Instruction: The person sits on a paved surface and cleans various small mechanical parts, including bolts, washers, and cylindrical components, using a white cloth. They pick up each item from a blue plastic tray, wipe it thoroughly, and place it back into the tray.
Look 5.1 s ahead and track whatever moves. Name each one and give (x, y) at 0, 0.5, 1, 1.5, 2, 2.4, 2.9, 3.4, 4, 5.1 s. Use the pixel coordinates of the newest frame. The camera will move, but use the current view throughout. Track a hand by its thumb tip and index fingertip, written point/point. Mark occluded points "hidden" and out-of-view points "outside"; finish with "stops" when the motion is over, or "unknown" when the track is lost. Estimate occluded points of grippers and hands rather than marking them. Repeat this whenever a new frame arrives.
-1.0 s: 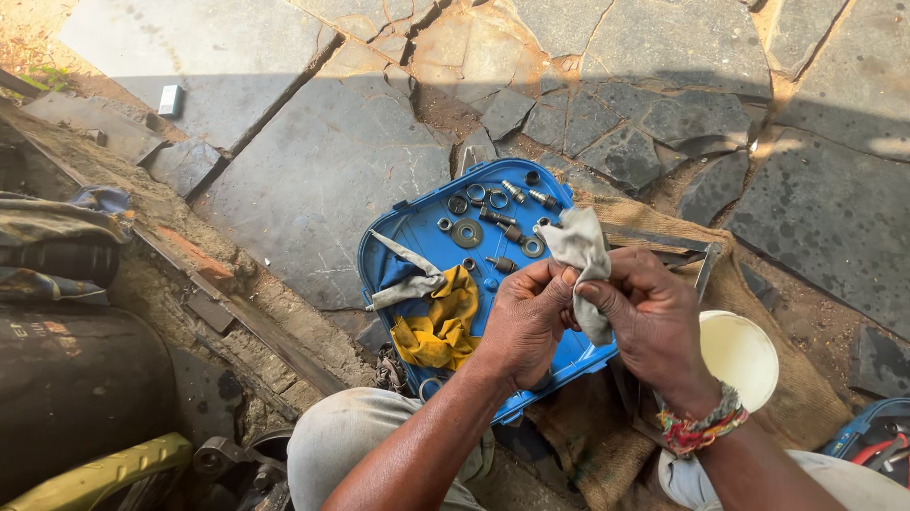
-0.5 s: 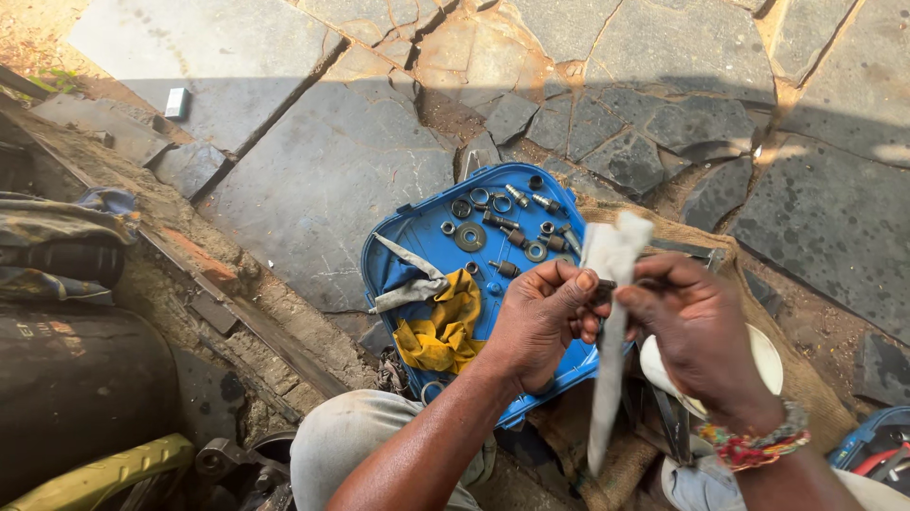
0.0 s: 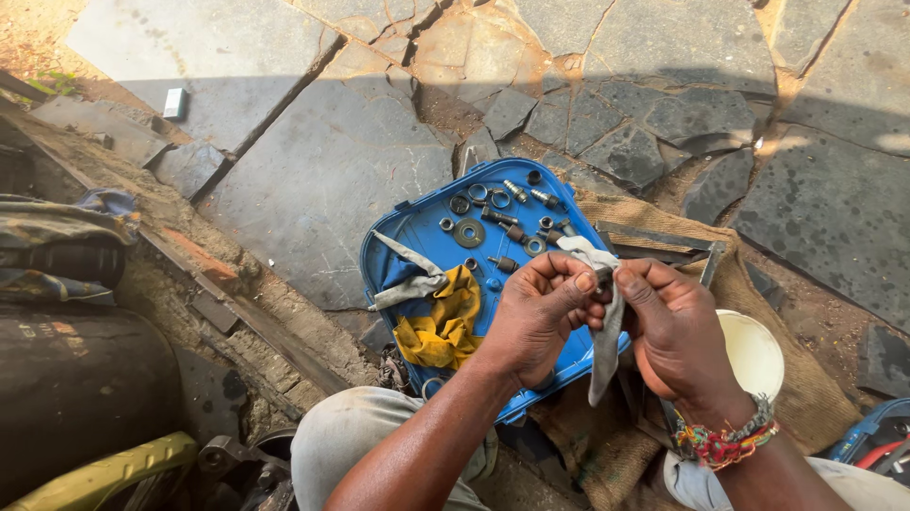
white cloth: (603, 291) (670, 251) (742, 234) (783, 287) (866, 307) (687, 303) (592, 345) (615, 366) (627, 348) (591, 309)
short dark bolt: (601, 290) (494, 246) (430, 220) stops
long thin metal bolt: hidden (474, 400) (474, 400) (474, 400) (536, 352) (618, 288) hidden hidden (611, 305) (570, 278)
left hand: (587, 275)/(586, 277) (441, 213)/(428, 201) (433, 231)/(426, 206) (512, 294)/(517, 287) (482, 388)/(487, 377) (614, 299)/(601, 295) (600, 310)/(581, 315) (579, 305)/(570, 303) (595, 280)/(574, 287) (573, 287)/(590, 282)
right hand: (625, 276)/(609, 278) (720, 245)/(714, 250) (779, 254)/(772, 257) (808, 277)/(803, 285) (873, 272)/(863, 282) (711, 311)/(698, 289) (589, 330)/(587, 315) (602, 318)/(592, 338) (613, 312)/(623, 309) (590, 320)/(594, 314)

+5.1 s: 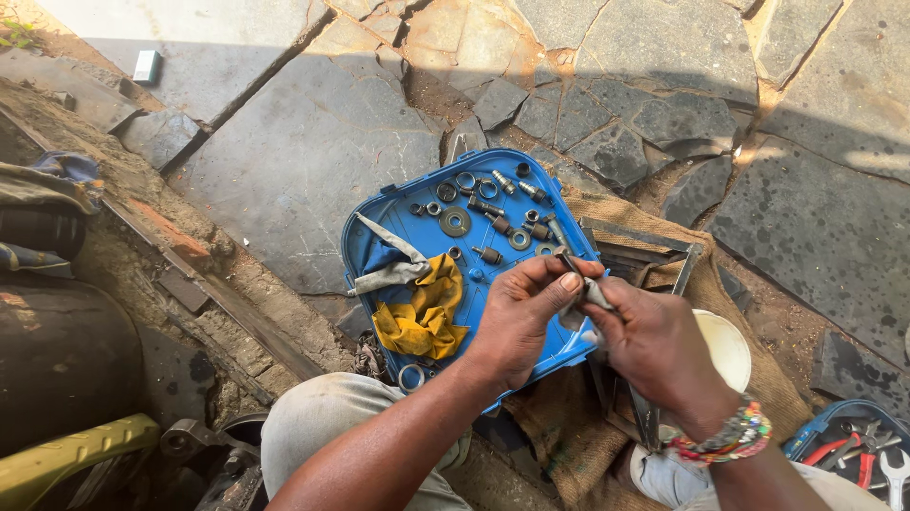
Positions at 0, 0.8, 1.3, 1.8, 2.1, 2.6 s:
white cloth: (587, 299) (627, 306) (619, 304) (612, 297) (618, 315) (728, 253)
long thin metal bolt: (572, 267) (615, 286) (602, 297) (596, 289) (609, 300) (440, 238)
left hand: (573, 277)/(589, 272) (600, 290)/(590, 288) (601, 307)/(592, 298) (591, 273)/(585, 310) (598, 307)/(597, 296) (427, 236)/(420, 228)
right hand: (586, 310)/(589, 305) (624, 277)/(626, 276) (620, 307)/(619, 281) (629, 293)/(618, 268) (631, 279)/(627, 280) (771, 251)/(738, 251)

